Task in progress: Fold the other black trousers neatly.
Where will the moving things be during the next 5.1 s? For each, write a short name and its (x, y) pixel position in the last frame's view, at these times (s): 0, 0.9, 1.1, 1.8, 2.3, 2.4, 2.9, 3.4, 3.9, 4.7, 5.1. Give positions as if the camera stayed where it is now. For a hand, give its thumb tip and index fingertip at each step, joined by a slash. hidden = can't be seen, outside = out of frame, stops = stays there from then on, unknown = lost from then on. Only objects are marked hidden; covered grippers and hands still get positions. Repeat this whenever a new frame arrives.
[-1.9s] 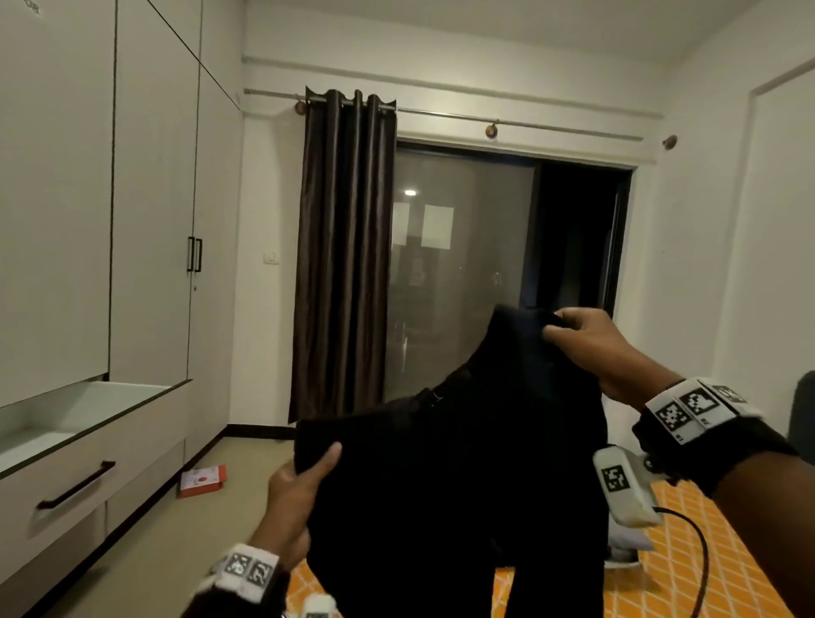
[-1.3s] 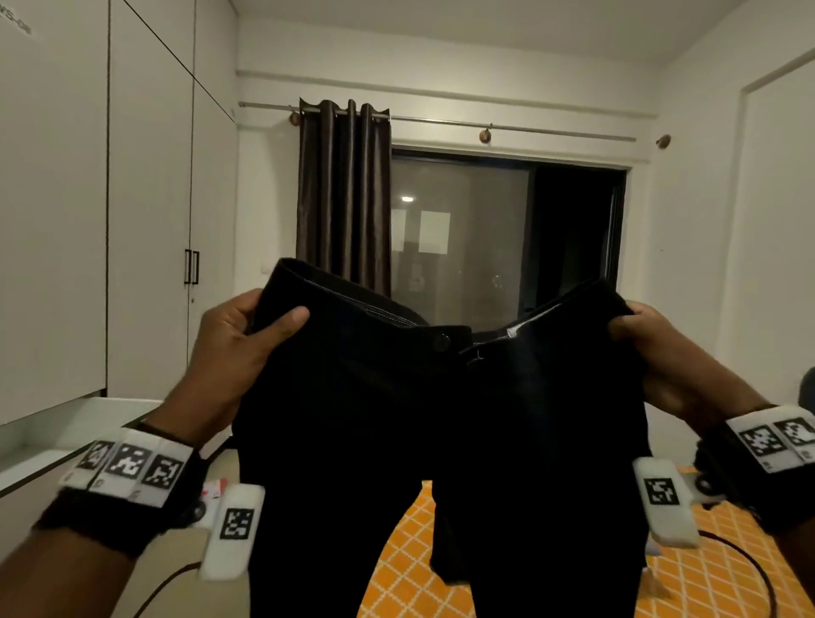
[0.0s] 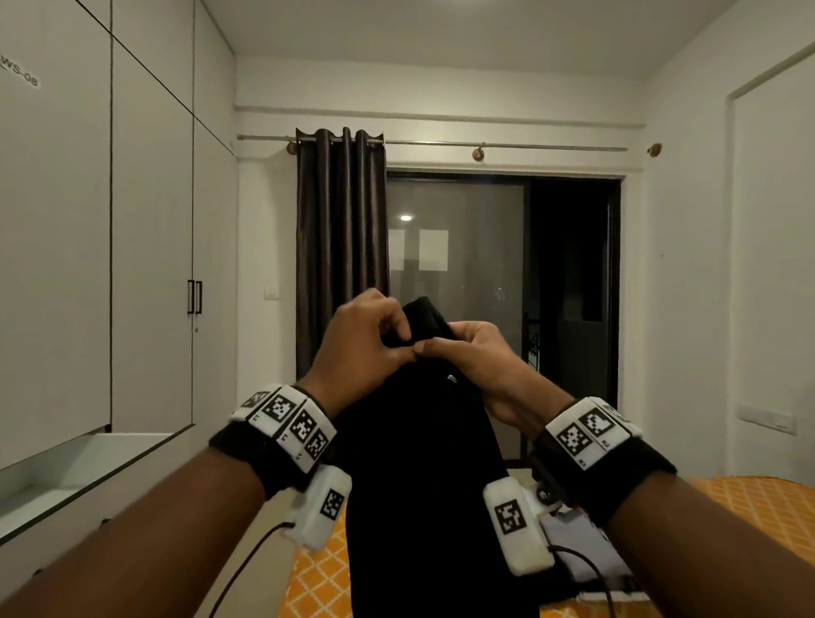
black trousers: (420, 491) (410, 434) (426, 432) (524, 355) (570, 485) (533, 537) outside outside outside outside outside
left hand: (423, 349)/(407, 331) (481, 298)/(464, 249) (501, 294)/(473, 242) (501, 208)/(449, 169) (474, 416)/(448, 420) (445, 471)/(433, 478) outside outside outside outside unknown
right hand: (421, 347)/(421, 350) (470, 442)/(468, 441) (481, 462)/(467, 446) (637, 388)/(645, 377) (693, 372)/(685, 372) (625, 417)/(630, 427) outside outside outside outside outside

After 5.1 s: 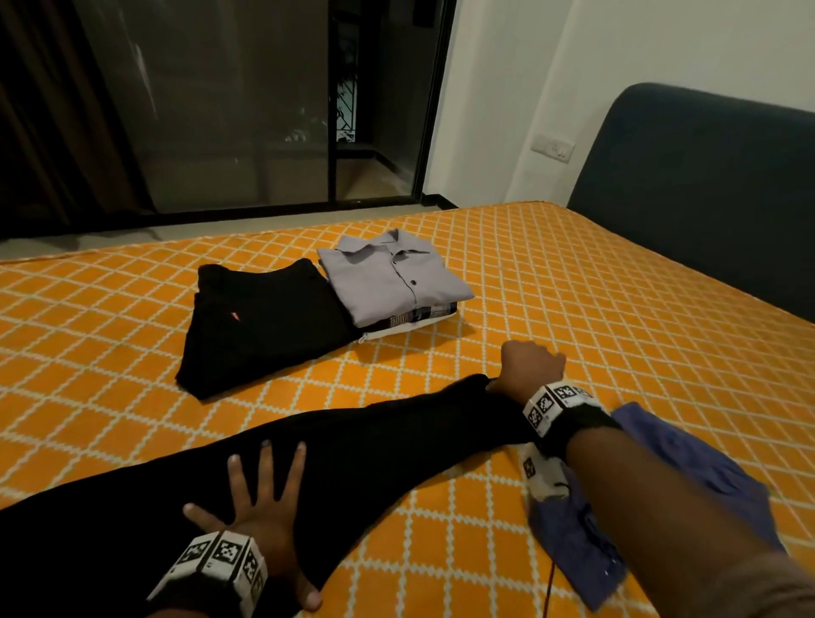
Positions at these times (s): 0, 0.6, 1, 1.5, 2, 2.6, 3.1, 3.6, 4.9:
black trousers: (299, 478) (315, 473) (324, 469) (321, 458) (316, 470) (322, 468) (318, 474) (301, 467) (352, 413)
right hand: (491, 388)/(510, 372) (480, 444)/(473, 429) (541, 387)/(547, 412) (537, 326)/(545, 332) (469, 432)/(473, 405) (524, 418)/(519, 410) (496, 402)/(526, 399) (526, 400)/(555, 416) (517, 409)/(546, 418)

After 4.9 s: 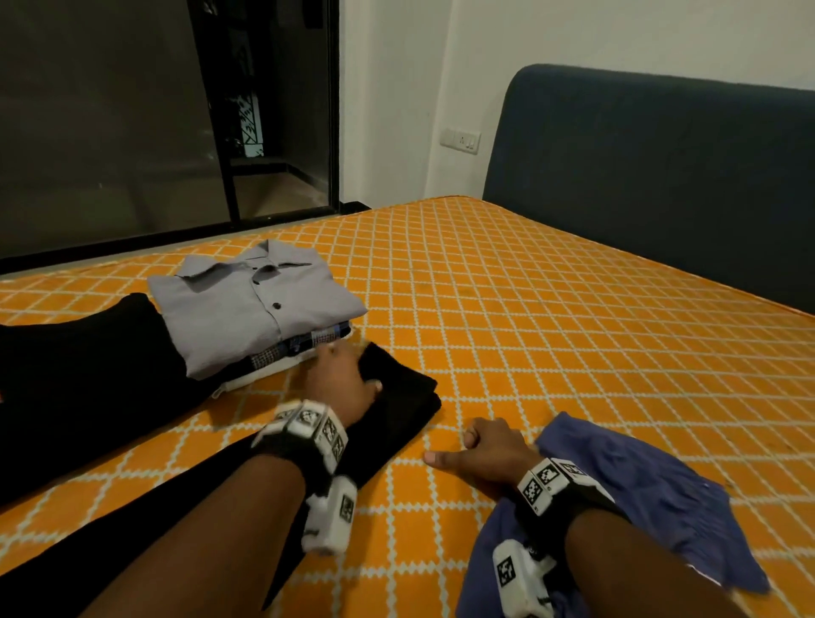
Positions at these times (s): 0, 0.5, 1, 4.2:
black trousers: (191, 510) (214, 514) (167, 543) outside
left hand: (375, 381)/(346, 352) (426, 430)/(429, 414) (376, 479)/(389, 428) outside
right hand: (425, 453)/(468, 451) (434, 437)/(466, 451) (451, 417)/(477, 445) (426, 420)/(435, 436)

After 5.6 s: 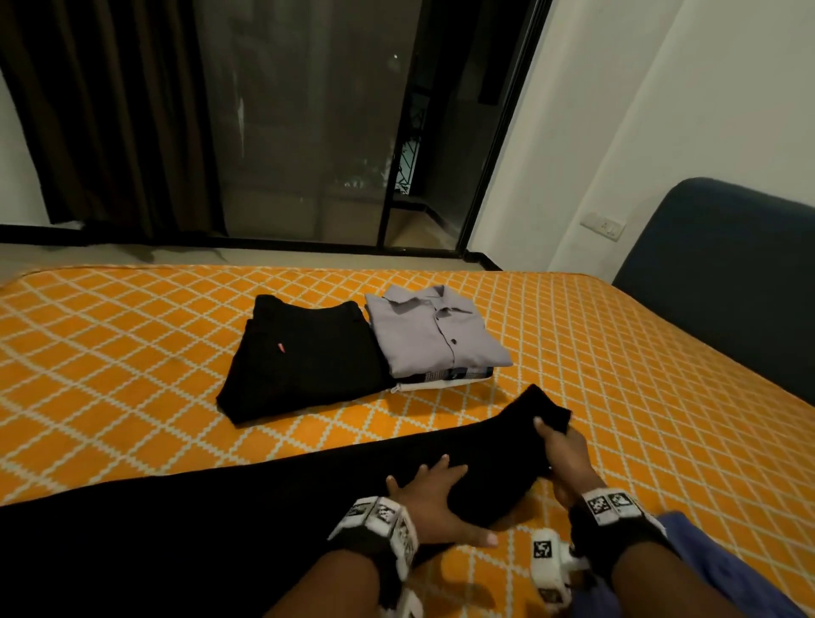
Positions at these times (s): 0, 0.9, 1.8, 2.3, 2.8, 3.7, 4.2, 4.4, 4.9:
black trousers: (261, 522) (175, 569) outside outside outside outside outside outside outside
left hand: (495, 535)/(465, 463) (412, 614)/(403, 502) (179, 564)/(118, 494) outside/(219, 570) outside/(200, 610) outside outside/(8, 605) outside outside
right hand: (533, 419)/(531, 419) (437, 504)/(478, 510) (271, 511)/(309, 487) (281, 599)/(315, 564) (277, 534)/(296, 511) outside outside/(99, 576) outside/(130, 552) outside

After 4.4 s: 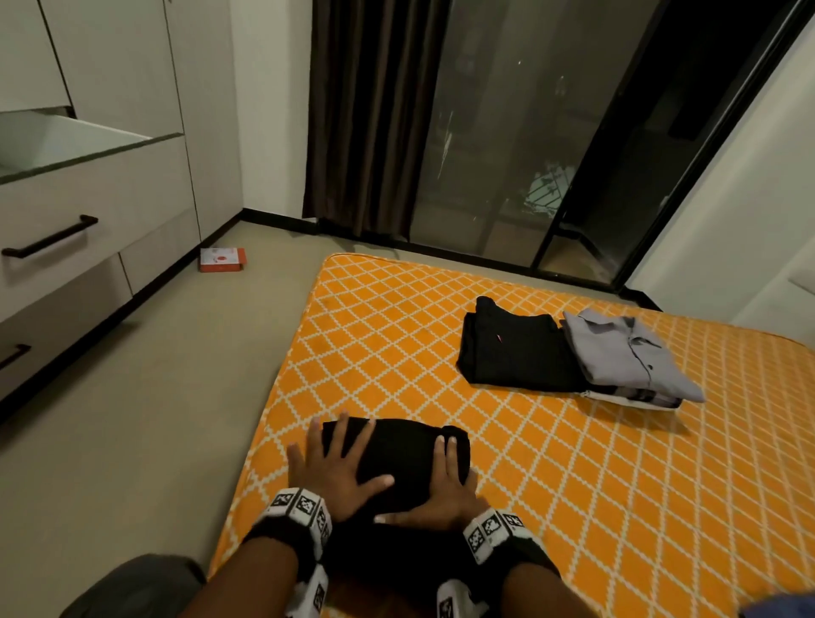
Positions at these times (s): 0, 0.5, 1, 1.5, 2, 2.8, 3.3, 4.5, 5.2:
black trousers: (397, 491) (407, 494) (432, 358) (403, 485) (409, 484) (406, 490) (395, 493) (395, 487) (396, 469)
left hand: (395, 479)/(370, 423) (391, 467)/(350, 415) (351, 329)/(393, 356) (389, 450)/(328, 438) (395, 470)/(332, 437) (394, 508)/(395, 405) (334, 532)/(299, 491) (358, 579)/(362, 433) (368, 485)/(349, 475)
right hand: (378, 514)/(442, 436) (427, 500)/(438, 489) (430, 398)/(412, 383) (436, 469)/(469, 462) (471, 481)/(474, 483) (417, 449)/(455, 417) (445, 559)/(441, 519) (370, 591)/(423, 463) (423, 502)/(436, 493)

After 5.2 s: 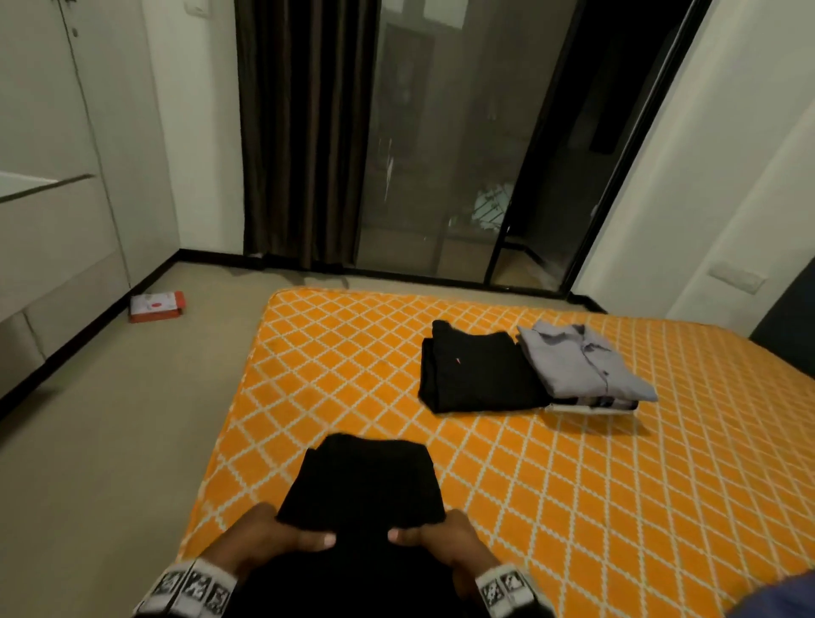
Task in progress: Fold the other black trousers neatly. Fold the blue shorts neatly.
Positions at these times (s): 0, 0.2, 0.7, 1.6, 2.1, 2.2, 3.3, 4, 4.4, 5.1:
black trousers: (363, 522) (371, 476) (471, 387) (487, 362) stops
blue shorts: (779, 599) (779, 599) (779, 599) (779, 599) (779, 599) outside outside (553, 490) (532, 474) (518, 408)
left hand: (330, 552)/(310, 539) (328, 498)/(332, 500) (450, 387)/(443, 372) (506, 410)/(474, 364) outside outside (722, 548)/(687, 482) (488, 388)/(508, 392) (562, 309)/(553, 311) (473, 262)/(485, 260)
right hand: (396, 557)/(410, 542) (401, 527)/(399, 509) (515, 379)/(512, 372) (566, 430)/(576, 412) outside outside (811, 519)/(796, 507) (641, 319)/(626, 305) (575, 383)/(576, 280) (683, 260)/(668, 237)

